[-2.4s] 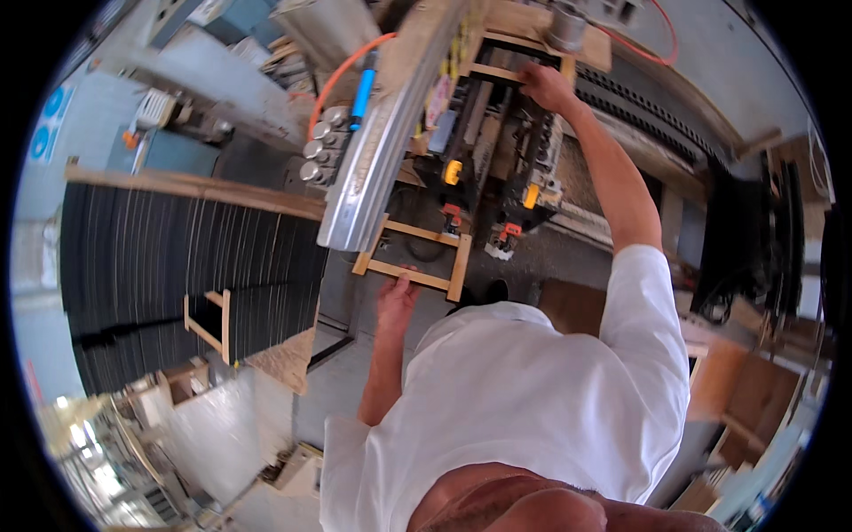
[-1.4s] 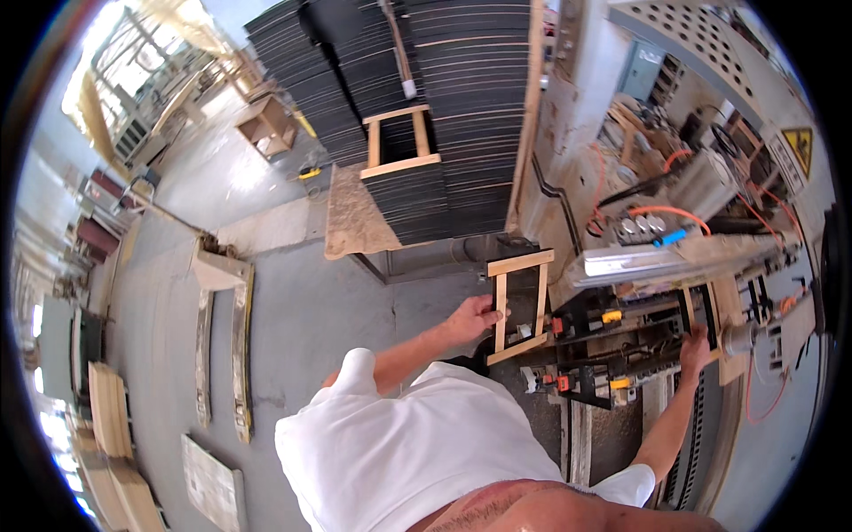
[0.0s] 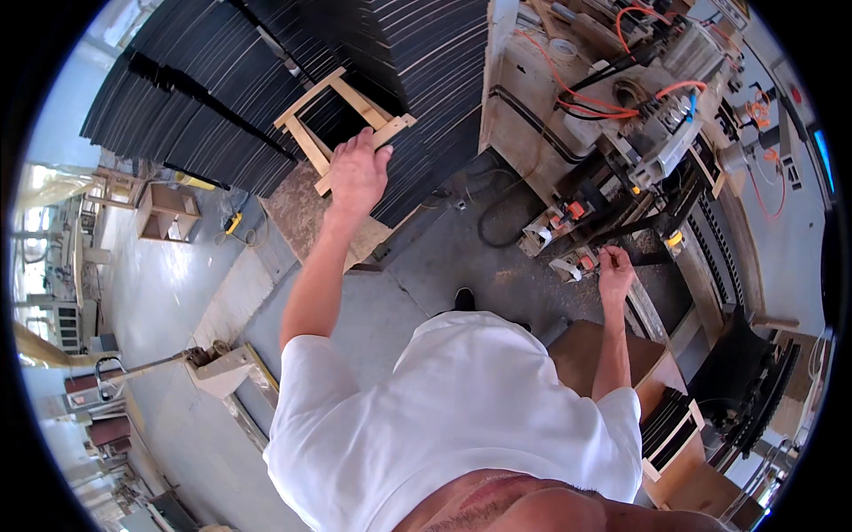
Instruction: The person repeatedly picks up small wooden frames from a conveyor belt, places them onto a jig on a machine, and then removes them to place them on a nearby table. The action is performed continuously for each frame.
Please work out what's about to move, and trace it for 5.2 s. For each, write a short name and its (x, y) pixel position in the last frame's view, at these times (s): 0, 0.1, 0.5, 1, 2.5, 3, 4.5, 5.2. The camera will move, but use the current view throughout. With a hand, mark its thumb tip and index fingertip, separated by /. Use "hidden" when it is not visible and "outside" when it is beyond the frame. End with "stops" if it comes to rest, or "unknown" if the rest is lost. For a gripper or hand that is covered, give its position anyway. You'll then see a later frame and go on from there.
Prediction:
small wooden frame: (706, 162) (706, 162) (706, 162) (706, 162) (690, 179) (685, 184) (549, 228) (552, 239)
small wooden frame: (672, 440) (672, 440) (672, 440) (672, 440) (725, 224) (689, 179) (692, 145) (691, 146)
left hand: (385, 149)/(366, 132) (385, 145)/(367, 129) (387, 137)/(364, 122) (385, 136)/(354, 116) (660, 190)/(662, 188) (658, 189)/(659, 183) (524, 237)/(523, 230) (531, 247)/(530, 243)
right hand: (603, 250)/(603, 248) (602, 255)/(602, 254) (623, 287)/(624, 286) (669, 338)/(669, 335) (711, 251)/(716, 246) (677, 204)/(684, 198) (686, 161)/(687, 153) (683, 160)/(686, 152)

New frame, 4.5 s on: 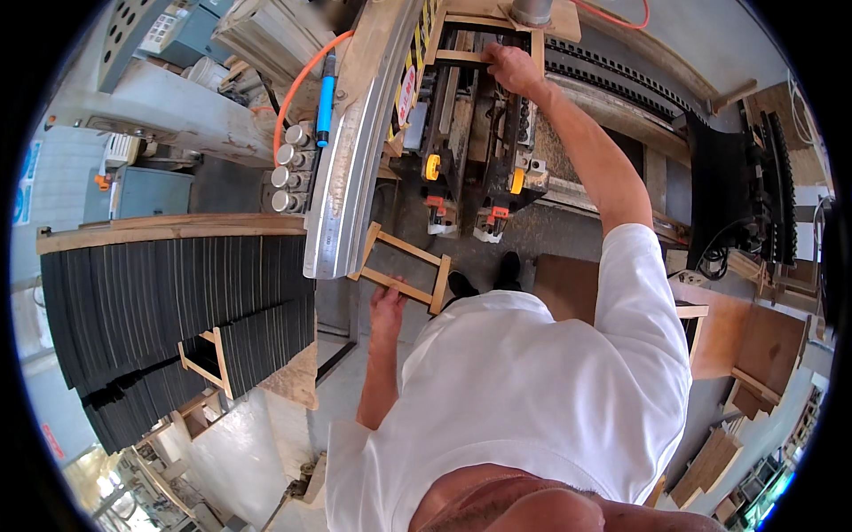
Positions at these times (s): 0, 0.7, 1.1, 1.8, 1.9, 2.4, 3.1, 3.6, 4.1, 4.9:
small wooden frame: (402, 267) (416, 267) (437, 260) (424, 268) (416, 272) (319, 349) (205, 335) (200, 363) stops
small wooden frame: (485, 44) (482, 47) (480, 44) (482, 43) (481, 41) (467, 43) (493, 46) stops
left hand: (394, 285)/(393, 275) (411, 282)/(410, 276) (429, 277)/(428, 272) (421, 284)/(421, 279) (413, 291)/(412, 282) (315, 389)/(308, 372) (200, 360)/(204, 355) (228, 343)/(211, 340) (241, 345)/(222, 343) (473, 75)/(469, 84)
right hand: (493, 67)/(486, 57) (486, 70)/(482, 59) (483, 68)/(477, 58) (487, 67)/(481, 56) (486, 65)/(478, 56) (482, 59)/(485, 46) (440, 252)/(439, 245) (453, 281)/(452, 273) (562, 290)/(565, 279) (665, 361)/(669, 361)

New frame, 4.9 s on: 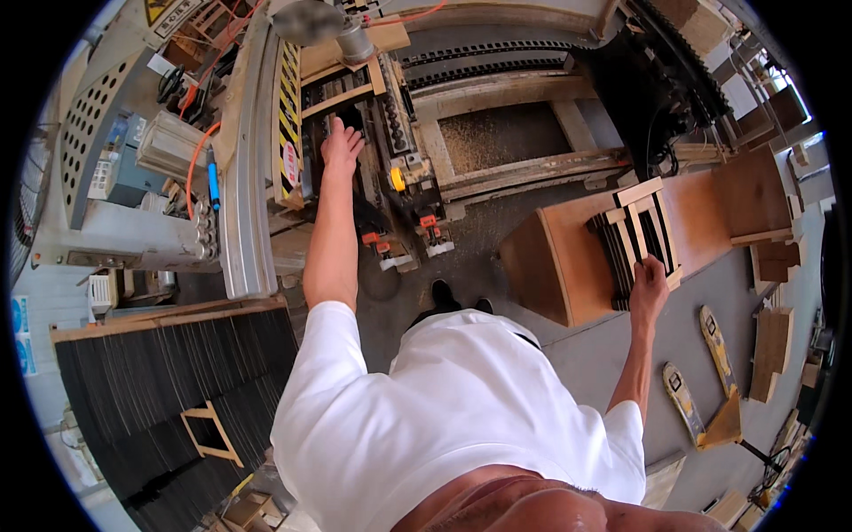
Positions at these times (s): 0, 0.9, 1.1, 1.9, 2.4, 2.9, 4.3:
small wooden frame: (338, 88) (354, 133) (353, 135) (372, 240) (355, 281) (363, 292) (311, 369)
small wooden frame: (648, 233) (353, 124) (351, 124) (336, 88) stops
left hand: (337, 118)/(344, 127) (361, 160)/(360, 152) (359, 159)/(356, 151) (376, 280)/(371, 267) (355, 310)/(354, 300) (361, 314)/(361, 308) (323, 391)/(315, 381)
right hand: (640, 265)/(645, 262) (377, 148)/(374, 139) (380, 144)/(376, 135) (355, 107)/(348, 102) (356, 104)/(348, 97) (353, 106)/(347, 97) (356, 93)/(348, 86)

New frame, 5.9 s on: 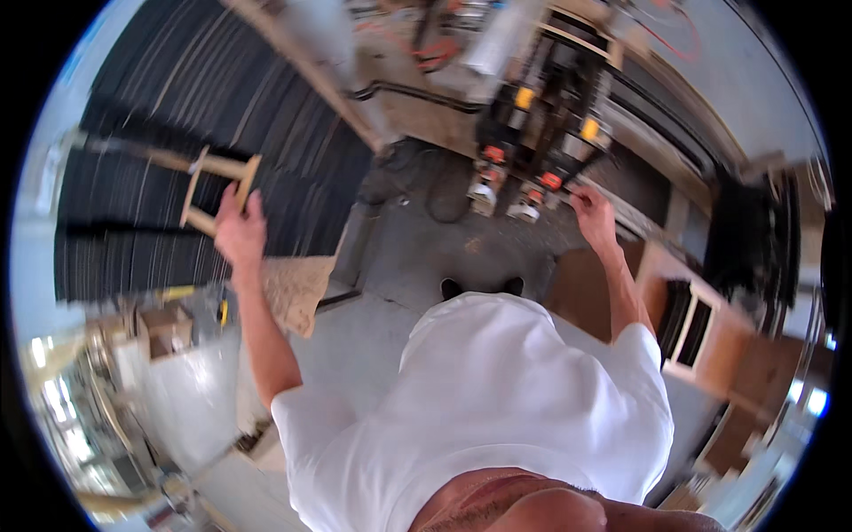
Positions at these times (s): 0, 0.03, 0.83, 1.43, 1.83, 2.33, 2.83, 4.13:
small wooden frame: (580, 33) (580, 33) (580, 33) (581, 47) (581, 74) (568, 92) (545, 155) (491, 200)
small wooden frame: (692, 331) (692, 331) (681, 337) (701, 246) (600, 79) (582, 61) (572, 43) (575, 40)
left hand: (256, 192)/(237, 182) (255, 192)/(234, 182) (568, 95)/(564, 96) (568, 49)/(565, 58) (565, 91)/(570, 92) (558, 102)/(561, 99) (527, 180)/(528, 169) (483, 210)/(482, 208)
right hand: (576, 198)/(576, 194) (586, 201)/(587, 197) (669, 342)/(675, 341) (688, 263)/(699, 256) (610, 106)/(613, 99) (596, 86)/(596, 79) (586, 64)/(584, 56) (587, 58)/(582, 52)

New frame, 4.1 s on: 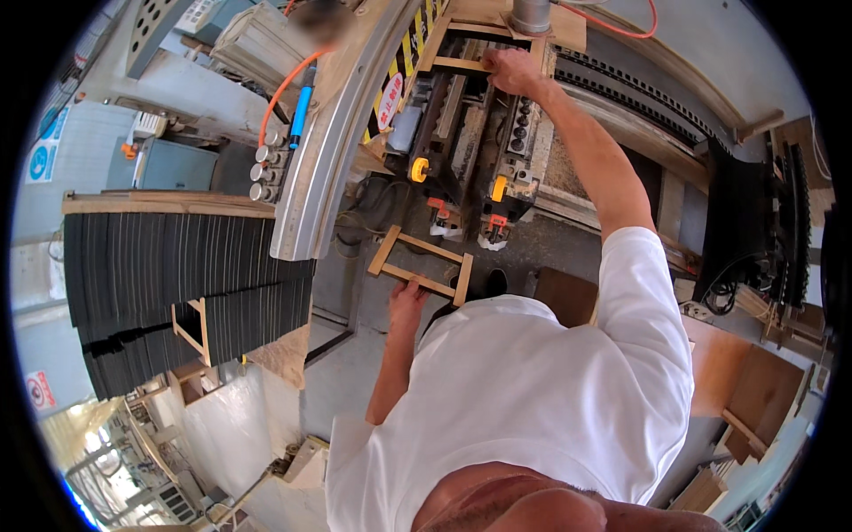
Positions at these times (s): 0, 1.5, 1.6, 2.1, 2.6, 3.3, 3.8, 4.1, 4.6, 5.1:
small wooden frame: (422, 265) (235, 356) (215, 368) (204, 295) (189, 330) stops
small wooden frame: (485, 51) (490, 48) (474, 51) (493, 56) (493, 56) (493, 56) (493, 56) (490, 56) (478, 84) (476, 110)
small wooden frame: (654, 380) (654, 380) (654, 380) (654, 380) (654, 380) (658, 378) (680, 335) (656, 280) (560, 123) (478, 100)
left hand: (413, 279)/(415, 273) (231, 396)/(230, 381) (208, 400)/(207, 386) (188, 317)/(190, 315) (244, 336)/(246, 322) (456, 250)/(459, 240) (471, 103)/(473, 106) (476, 60)/(479, 75) (473, 104)/(481, 106) (468, 136)/(474, 127)
right hand: (497, 75)/(491, 68) (488, 63)/(493, 49) (471, 74)/(477, 63) (441, 225)/(442, 216) (535, 278)/(542, 267) (641, 380)/(647, 379) (649, 355)/(659, 352) (627, 314)/(639, 308) (558, 170)/(563, 163) (490, 135)/(491, 125)

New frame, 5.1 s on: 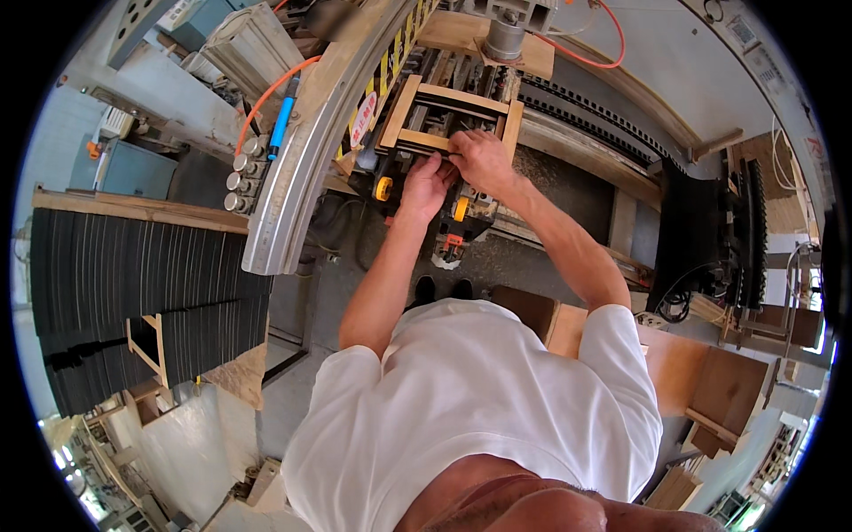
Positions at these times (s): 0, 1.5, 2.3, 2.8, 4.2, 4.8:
small wooden frame: (446, 132) (357, 268) (388, 262) (363, 270) (149, 325) (142, 335)
small wooden frame: (451, 122) (458, 72) (457, 75) (459, 73) (462, 84) (462, 84)
left hand: (436, 156)/(441, 147) (350, 289)/(353, 280) (378, 280)/(381, 275) (359, 291)/(359, 283) (142, 346)/(139, 345) (165, 330)/(144, 325)
right hand: (457, 156)/(459, 146) (461, 99)/(458, 79) (455, 94)/(442, 71) (460, 93)/(446, 74) (400, 226)/(400, 217) (473, 278)/(475, 269)

